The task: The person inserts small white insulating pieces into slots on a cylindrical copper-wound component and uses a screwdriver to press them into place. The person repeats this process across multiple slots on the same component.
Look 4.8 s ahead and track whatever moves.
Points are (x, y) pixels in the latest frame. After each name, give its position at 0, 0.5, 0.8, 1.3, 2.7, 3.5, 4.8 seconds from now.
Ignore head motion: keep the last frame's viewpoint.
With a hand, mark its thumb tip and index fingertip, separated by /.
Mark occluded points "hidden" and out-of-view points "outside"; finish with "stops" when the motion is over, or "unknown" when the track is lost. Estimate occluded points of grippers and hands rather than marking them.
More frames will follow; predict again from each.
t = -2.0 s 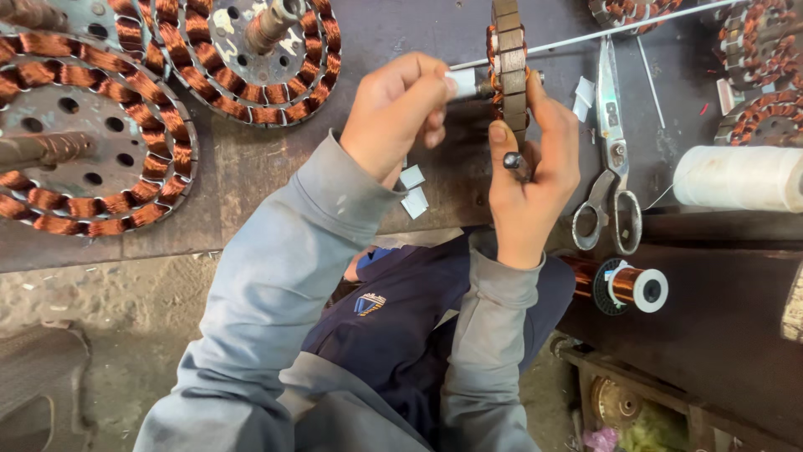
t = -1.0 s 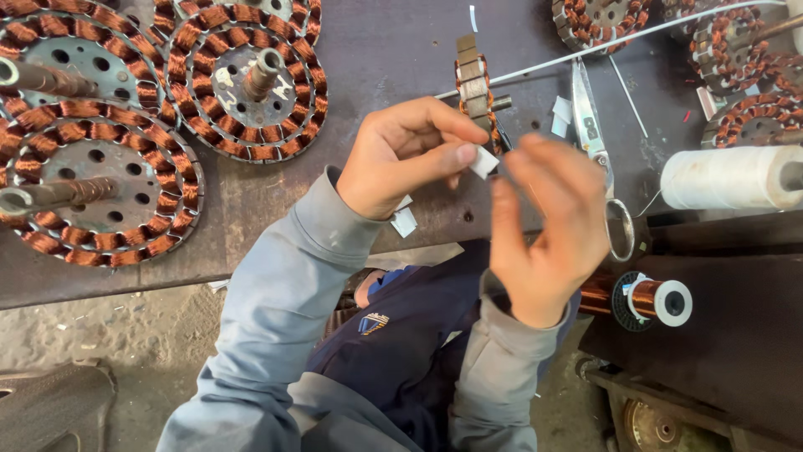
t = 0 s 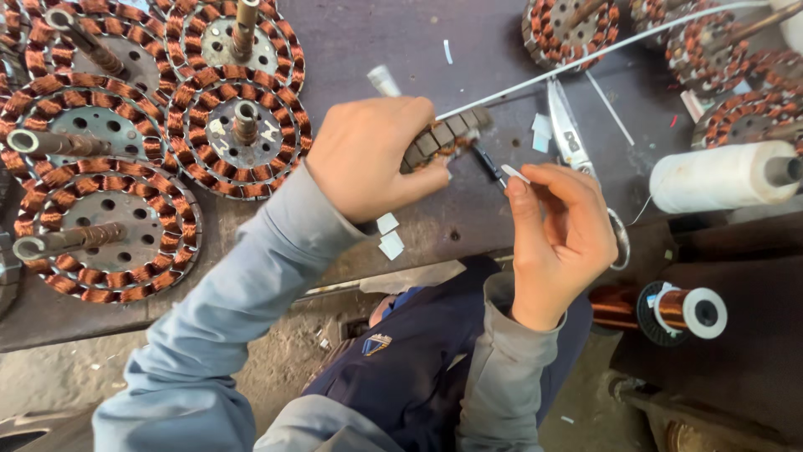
copper-wound stator with metal shaft: (439, 138) (442, 159) (439, 156) (441, 158) (435, 162) (414, 165) (421, 145)
small white insulating piece: (516, 175) (483, 176) (472, 176) (469, 178) (458, 175) (441, 173) hidden
left hand: (438, 165)/(413, 137) (448, 179)/(444, 151) (443, 176)/(441, 145) (443, 180)/(442, 144) (434, 184)/(439, 151) (422, 192)/(420, 146) (425, 171)/(419, 134)
right hand: (513, 183)/(534, 172) (486, 176)/(499, 174) (476, 174)/(490, 174) (471, 175)/(481, 175) (466, 183)/(462, 177) (446, 187)/(432, 180) (455, 171)/(430, 166)

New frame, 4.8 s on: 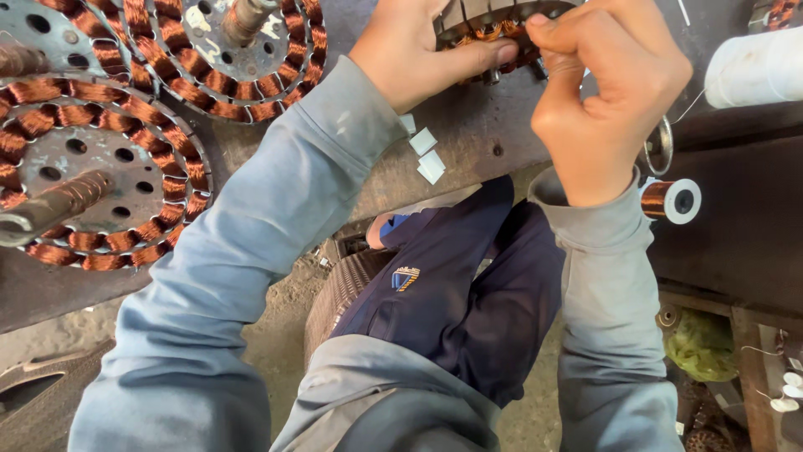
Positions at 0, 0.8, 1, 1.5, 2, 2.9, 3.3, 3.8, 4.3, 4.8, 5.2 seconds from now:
copper-wound stator with metal shaft: (499, 23) (519, 27) (526, 36) (517, 98) (522, 86) (531, 85) (547, 70) (545, 31) (547, 25) (560, 61) (565, 72)
black-handled screwdriver: hidden (568, 20) (568, 20) (568, 20) (568, 20) (568, 20) (568, 20) (568, 20) (706, 79) (754, 136) (738, 136)
small white insulating piece: hidden (530, 41) (529, 52) (526, 93) (548, 64) (565, 62) (575, 51) hidden hidden hidden hidden
left hand: (505, 58)/(494, 7) (526, 82)/outside (528, 69)/(524, 10) (508, 128)/(524, 75) (519, 111)/(536, 56) (525, 108)/(541, 62) (525, 93)/(554, 38) (527, 65)/outside (532, 51)/outside (527, 92)/(553, 40) (530, 102)/(560, 50)
right hand: (567, 52)/(547, 44) (557, 60)/(613, 4) (541, 92)/(576, 14) (511, 140)/(555, 75) (508, 131)/(557, 56) (538, 106)/(571, 46) (560, 87)/(578, 52) (566, 70)/(597, 46) (664, 103)/(703, 93) (726, 134)/outside (705, 139)/outside

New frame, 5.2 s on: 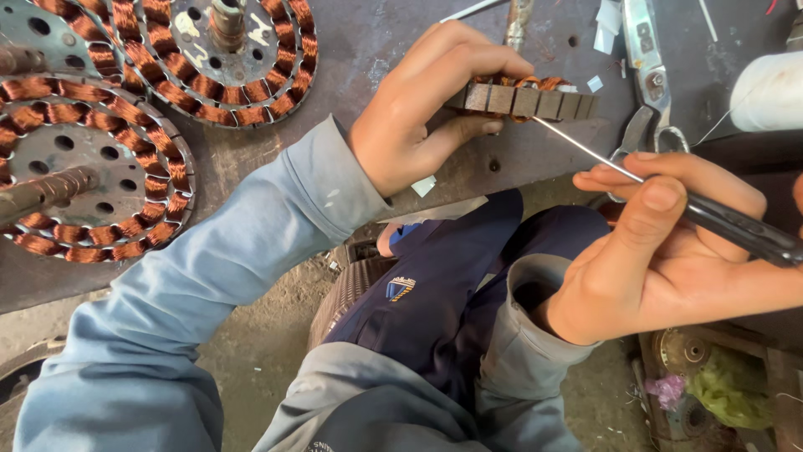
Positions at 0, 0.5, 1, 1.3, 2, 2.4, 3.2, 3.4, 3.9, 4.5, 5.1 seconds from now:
copper-wound stator with metal shaft: (521, 100) (514, 114) (515, 128) (518, 134) (532, 143) (516, 99) (517, 125) (519, 141) (518, 125) (494, 70) (492, 43)
black-handled screwdriver: (678, 201) (645, 196) (634, 198) (650, 195) (479, 220) (686, 258) (617, 208) (615, 203) (635, 185) (659, 134) (508, 110)
left hand: (489, 129)/(509, 78) (485, 133)/(501, 91) (468, 144)/(504, 99) (473, 149)/(512, 106) (492, 161)/(540, 118) (515, 133)/(527, 76) (506, 168)/(526, 105) (512, 184)/(534, 123) (515, 158)/(520, 110) (497, 97)/(481, 49) (498, 73)/(476, 10)
right hand: (668, 187)/outside (640, 194)/(757, 212) (635, 206)/(728, 219) (644, 196)/(722, 202) (448, 219)/(435, 175) (775, 322)/(750, 262) (673, 225)/(706, 199) (654, 206)/(688, 188) (718, 213)/(697, 191) (709, 139)/(701, 135) (472, 154)/(482, 142)

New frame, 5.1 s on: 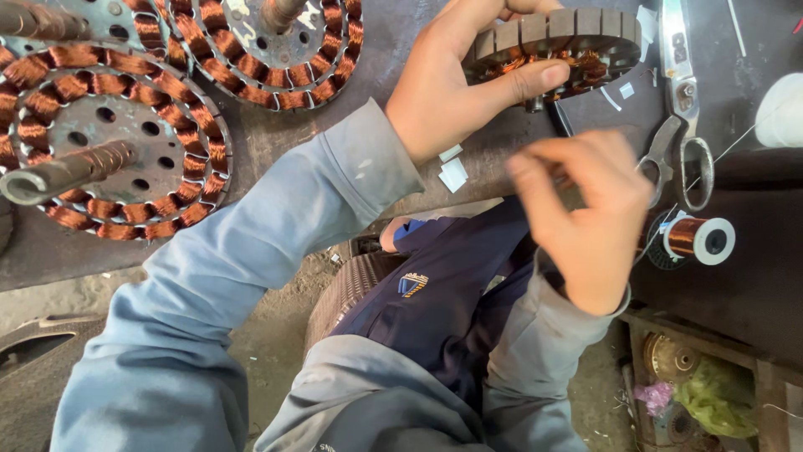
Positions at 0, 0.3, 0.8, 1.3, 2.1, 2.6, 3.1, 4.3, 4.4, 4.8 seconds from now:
copper-wound stator with metal shaft: (552, 50) (549, 53) (560, 68) (556, 59) (560, 99) (561, 102) (559, 100) (548, 87) stops
small white insulating piece: (453, 176) (469, 167) (499, 150) (479, 149) (593, 127) (586, 131) (580, 128) (573, 103) (571, 103) (577, 108)
left hand: (555, 80)/(539, 17) (554, 78)/(536, 15) (558, 95)/(554, 37) (557, 89)/(544, 37) (558, 132)/(564, 81) (559, 135)/(567, 85) (555, 133)/(570, 82) (542, 115)/(552, 70) (541, 115)/(551, 71) (558, 122)/(560, 68)
right hand: (517, 158)/(530, 147) (456, 163)/(474, 155) (523, 156)/(515, 141) (494, 155)/(505, 130) (600, 126)/(616, 127) (594, 131)/(603, 133) (588, 128)/(597, 130) (587, 110)/(573, 110) (580, 107)/(574, 115) (580, 113)/(575, 121)

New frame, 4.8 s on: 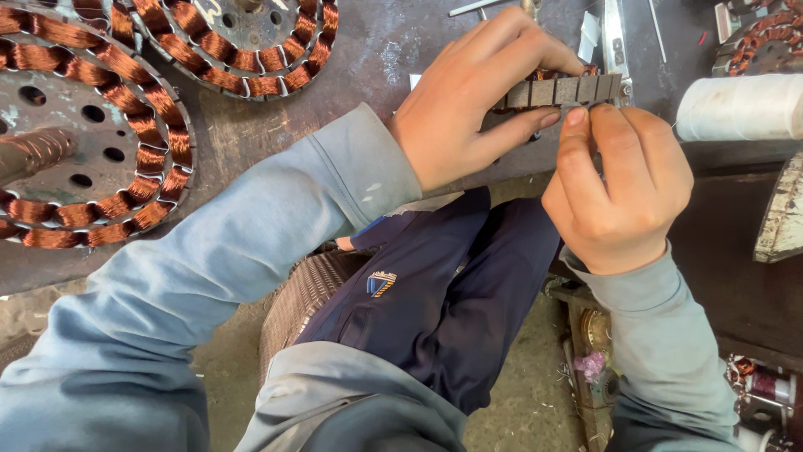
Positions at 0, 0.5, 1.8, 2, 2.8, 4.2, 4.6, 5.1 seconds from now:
copper-wound stator with metal shaft: (552, 92) (555, 103) (562, 96) (562, 98) (563, 94) (565, 137) (567, 77) (560, 63)
black-handled screwdriver: (534, 136) (534, 136) (534, 136) (534, 136) (534, 136) (534, 136) (534, 136) (633, 121)
small white insulating piece: (573, 108) (574, 125) (578, 119) (577, 118) (571, 113) (570, 124) (579, 120) (590, 114)
left hand: (558, 121)/(569, 68) (538, 130)/(553, 85) (534, 126)/(554, 79) (535, 123)/(557, 78) (566, 137)/(571, 65) (534, 164)/(562, 108) (550, 94)/(560, 52) (555, 98)/(573, 32)
right hand: (579, 113)/(575, 121) (586, 127)/(592, 133) (580, 129)/(571, 123) (569, 127)/(567, 118) (602, 127)/(646, 82) (540, 184)/(591, 114) (550, 151)/(611, 93) (641, 147)/(650, 147)

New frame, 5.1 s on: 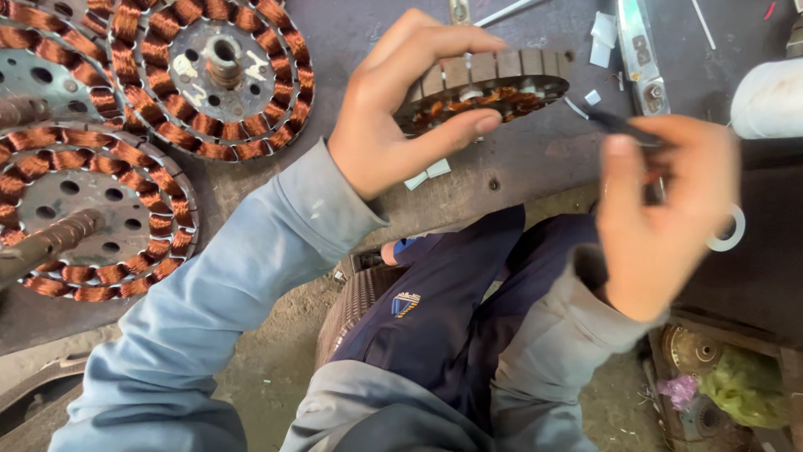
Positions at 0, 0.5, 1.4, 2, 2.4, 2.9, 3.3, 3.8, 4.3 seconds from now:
copper-wound stator with metal shaft: (483, 88) (506, 144) (502, 137) (505, 145) (512, 131) (517, 144) (517, 153) (518, 147) (505, 85)
black-handled screwdriver: (615, 126) (692, 215) (637, 164) (697, 184) (693, 173) (680, 191) (587, 233) (766, 225) (586, 116)
small white insulating piece: (470, 94) (482, 104) (502, 121) (500, 129) (504, 116) (507, 130) (510, 142) (514, 132) hidden
small white insulating piece: (536, 132) (546, 125) (543, 122) (551, 128) (557, 116) (561, 126) (564, 131) (565, 134) hidden
left hand: (490, 122)/(484, 56) (499, 178)/(521, 123) (502, 161)/(514, 119) (506, 172)/(517, 125) (512, 158)/(520, 115) (519, 172)/(527, 125) (501, 181)/(526, 135) (516, 172)/(527, 125) (512, 100)/(501, 37)
right hand: (630, 153)/(644, 151) (772, 274)/(667, 243) (676, 160)/(713, 146) (775, 220)/(763, 191) (774, 207)/(802, 180) (723, 201)/(765, 194) (559, 226)/(627, 220) (774, 242)/outside (577, 117)/(584, 124)

